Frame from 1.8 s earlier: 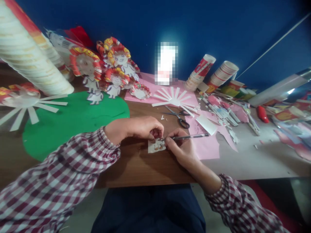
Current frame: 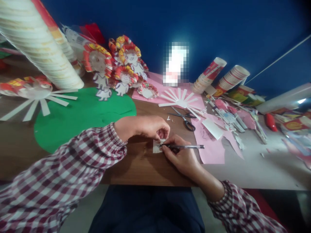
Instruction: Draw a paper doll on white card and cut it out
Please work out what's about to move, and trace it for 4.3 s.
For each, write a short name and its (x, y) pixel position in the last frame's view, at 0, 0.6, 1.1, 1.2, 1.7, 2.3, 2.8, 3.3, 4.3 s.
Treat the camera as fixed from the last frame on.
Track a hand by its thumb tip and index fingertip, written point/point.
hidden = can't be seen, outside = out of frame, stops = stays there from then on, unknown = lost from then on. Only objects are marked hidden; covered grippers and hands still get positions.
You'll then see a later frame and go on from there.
black and clear pen: (183, 147) (184, 146) (187, 143) (187, 143) (185, 145) (196, 140) (193, 161) (180, 151) (180, 151)
left hand: (159, 140)/(165, 141) (159, 139)/(165, 141) (158, 137)/(166, 141) (158, 138)/(166, 141) (158, 138)/(165, 141) (158, 138)/(166, 139) (159, 141)/(166, 135) (161, 136)/(167, 133) (164, 125)/(167, 126)
right hand: (163, 146)/(164, 146) (165, 146)/(167, 147) (168, 144)/(169, 145) (167, 144)/(169, 145) (166, 145)/(167, 145) (179, 136)/(181, 139) (180, 147)/(176, 144) (182, 142)/(166, 135) (179, 143)/(168, 141)

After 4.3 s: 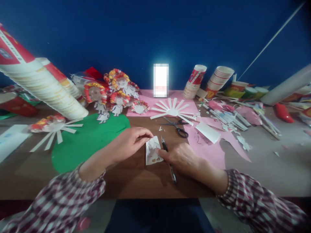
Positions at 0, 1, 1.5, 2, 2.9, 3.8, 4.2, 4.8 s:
left hand: (149, 138)/(154, 138) (150, 173)/(153, 160) stops

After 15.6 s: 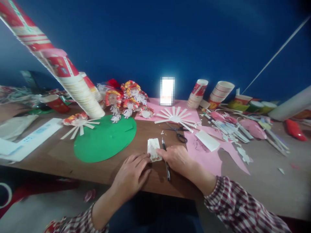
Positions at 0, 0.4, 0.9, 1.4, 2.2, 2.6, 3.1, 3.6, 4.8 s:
left hand: (147, 169)/(151, 163) (147, 169)/(151, 157) (148, 169)/(153, 157) (148, 169)/(152, 158) (150, 165)/(153, 160) (148, 164)/(152, 159) (151, 162)/(154, 157) (154, 161)/(152, 159) (153, 161)/(154, 155)

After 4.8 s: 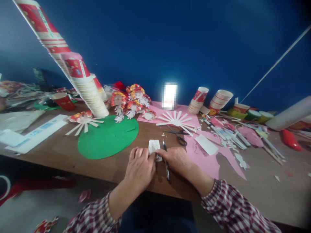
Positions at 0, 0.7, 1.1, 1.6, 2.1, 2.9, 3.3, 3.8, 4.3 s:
black and clear pen: (166, 161) (166, 161) (166, 161) (169, 156) (161, 137) stops
left hand: (154, 161)/(154, 156) (152, 162)/(153, 154) (150, 163)/(153, 154) stops
right hand: (165, 155)/(159, 153) (166, 155)/(160, 154) (166, 156)/(160, 153) (165, 151)/(162, 143) (153, 137)/(152, 141) (154, 142)/(155, 145) stops

